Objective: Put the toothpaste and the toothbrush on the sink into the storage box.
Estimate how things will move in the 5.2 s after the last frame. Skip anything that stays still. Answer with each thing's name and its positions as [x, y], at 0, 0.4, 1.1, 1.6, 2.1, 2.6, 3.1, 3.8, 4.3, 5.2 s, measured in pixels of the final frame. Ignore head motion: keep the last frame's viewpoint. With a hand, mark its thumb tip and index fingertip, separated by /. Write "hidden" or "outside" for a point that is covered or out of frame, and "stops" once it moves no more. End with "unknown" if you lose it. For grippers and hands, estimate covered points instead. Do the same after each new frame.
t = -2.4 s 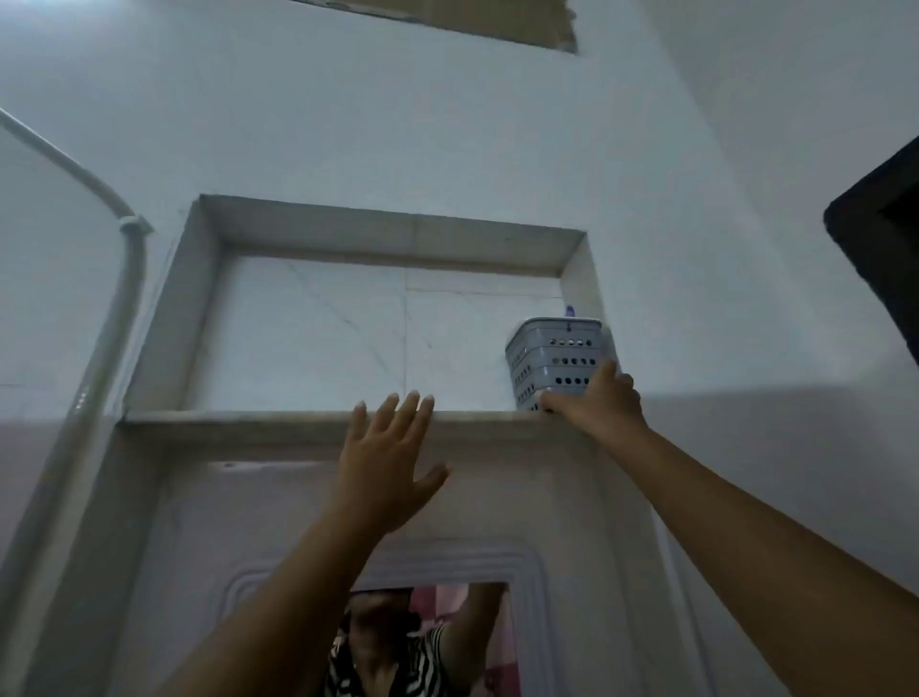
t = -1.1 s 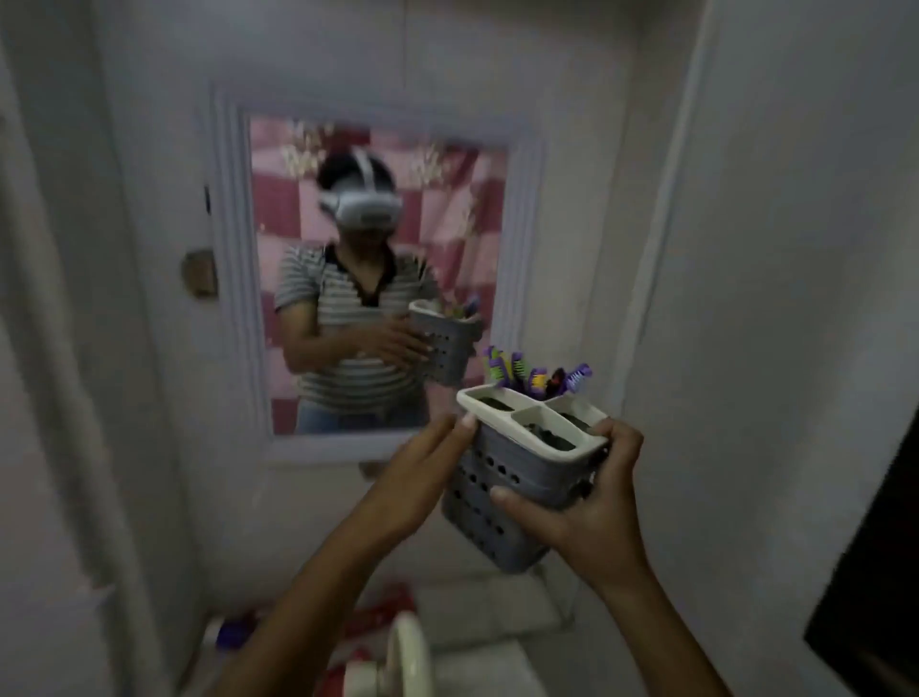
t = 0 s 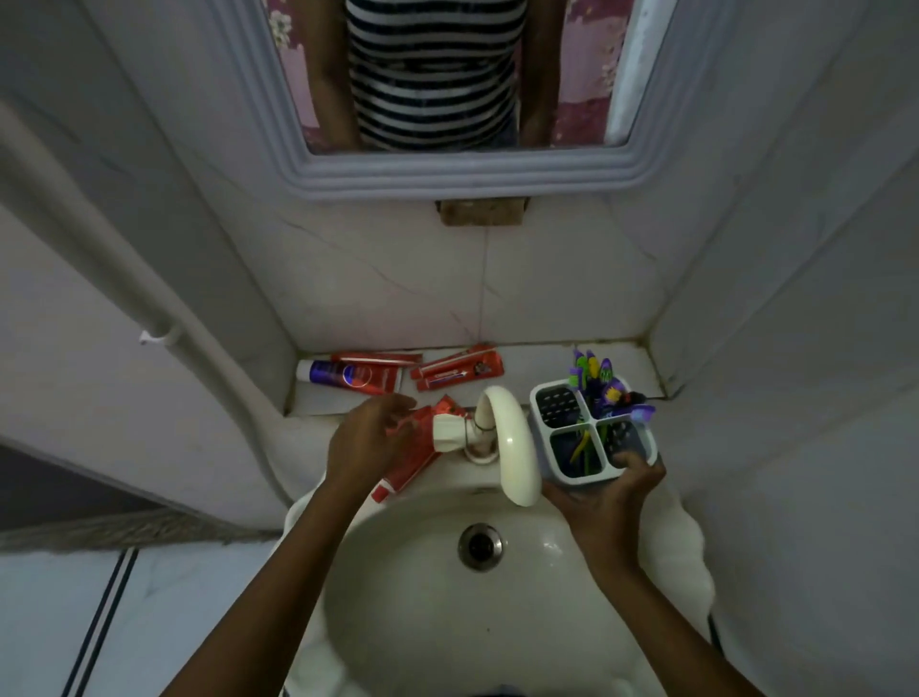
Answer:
wide flat red toothpaste tube: [427, 425] [423, 428] [559, 323] [556, 404] [554, 403] [555, 404] [555, 405] [556, 403] [562, 414] [556, 401]
red and purple toothpaste tube with white cap: [349, 375] [349, 375] [349, 375] [349, 375] [349, 375] [349, 375] [346, 372] [449, 312] [658, 402] [626, 441]
small red toothpaste tube: [451, 361] [451, 361] hidden hidden [491, 352] [482, 347] stops
left hand: [413, 419]/[414, 402] [431, 464]/[412, 436] [564, 340]/[561, 341] [524, 374]/[540, 370] [476, 360]/[468, 345] [463, 386]/[455, 369] [392, 390]/[396, 363] [467, 323]/[455, 281] [660, 407]/[644, 362] [470, 382]/[461, 368]
right hand: [538, 478]/[603, 453] [536, 483]/[607, 450] [538, 478]/[603, 444] [544, 478]/[606, 443] [531, 482]/[620, 426] [532, 480]/[624, 428] [530, 482]/[621, 428] [534, 491]/[628, 427] [538, 495]/[644, 421] [537, 486]/[620, 428]

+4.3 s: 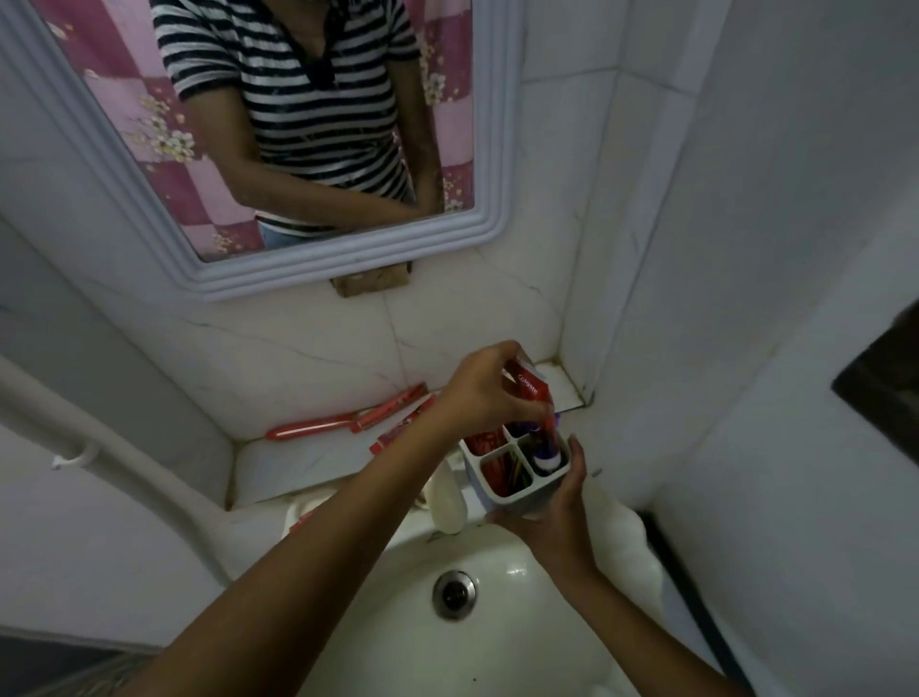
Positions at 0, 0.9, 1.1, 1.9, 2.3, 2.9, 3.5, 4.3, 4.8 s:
wide flat red toothpaste tube: [485, 441] [481, 431] [481, 432] [480, 431] [480, 431] [478, 430] [475, 425] [470, 417] [476, 425]
red and purple toothpaste tube with white cap: [536, 410] [539, 451] [538, 456] [540, 460] [536, 460] [534, 458] [537, 461] [540, 468] hidden
small red toothpaste tube: [402, 427] [416, 418] [425, 413] [544, 411] [538, 437] [537, 441] hidden hidden hidden
small red toothpaste tube: [389, 407] [389, 407] [389, 407] [389, 407] [389, 407] [429, 366] [540, 407] [566, 445] hidden
left hand: [551, 414]/[532, 379] [405, 433]/[396, 421] [422, 420]/[413, 402] [551, 432]/[550, 410] [408, 378]/[413, 364] [431, 386]/[426, 369] [550, 419]/[551, 398] [562, 429]/[566, 431] [553, 434]/[561, 422]
right hand: [480, 523]/[554, 430] [478, 514]/[541, 441] [478, 508]/[538, 445] [481, 518]/[560, 436] [480, 520]/[555, 436] stops

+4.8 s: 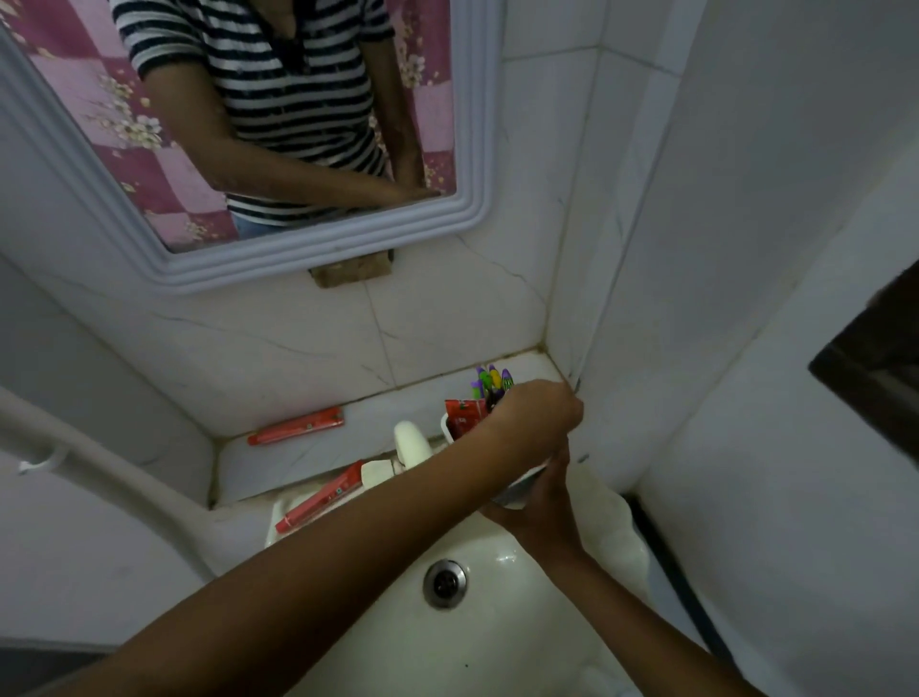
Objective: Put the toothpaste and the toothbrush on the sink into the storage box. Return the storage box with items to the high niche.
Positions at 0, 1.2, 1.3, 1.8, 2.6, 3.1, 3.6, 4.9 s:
gray perforated storage box with toothbrushes: [505, 454] [501, 443] [501, 444] [503, 446] [505, 445] [503, 447] [515, 435] hidden
wide flat red toothpaste tube: [464, 415] [468, 420] [469, 421] [471, 420] [473, 417] [473, 415] [488, 398] hidden
red and purple toothpaste tube with white cap: hidden [522, 446] [522, 445] [524, 445] [526, 446] [525, 445] [537, 430] hidden
small red toothpaste tube: hidden [534, 431] [534, 431] [534, 430] [537, 431] [536, 431] [551, 414] hidden
small red toothpaste tube: hidden [539, 432] [540, 433] [543, 433] [543, 431] [544, 433] [565, 422] hidden
small red toothpaste tube: [320, 497] [328, 491] [332, 490] [396, 376] [462, 431] [461, 431] hidden hidden
small red toothpaste tube: [296, 425] [296, 425] [296, 425] [296, 425] [292, 430] [407, 370] [470, 411] hidden
left hand: [542, 422]/[549, 410] [332, 503]/[325, 489] [334, 496]/[326, 489] [425, 391]/[413, 365] [309, 439]/[319, 419] [418, 369]/[411, 356] [475, 405]/[468, 395] unknown
right hand: [469, 501]/[541, 420] [469, 507]/[537, 418] [471, 507]/[539, 418] [471, 507]/[542, 421] [474, 505]/[545, 420] [470, 501]/[547, 423] [472, 488]/[555, 403] unknown

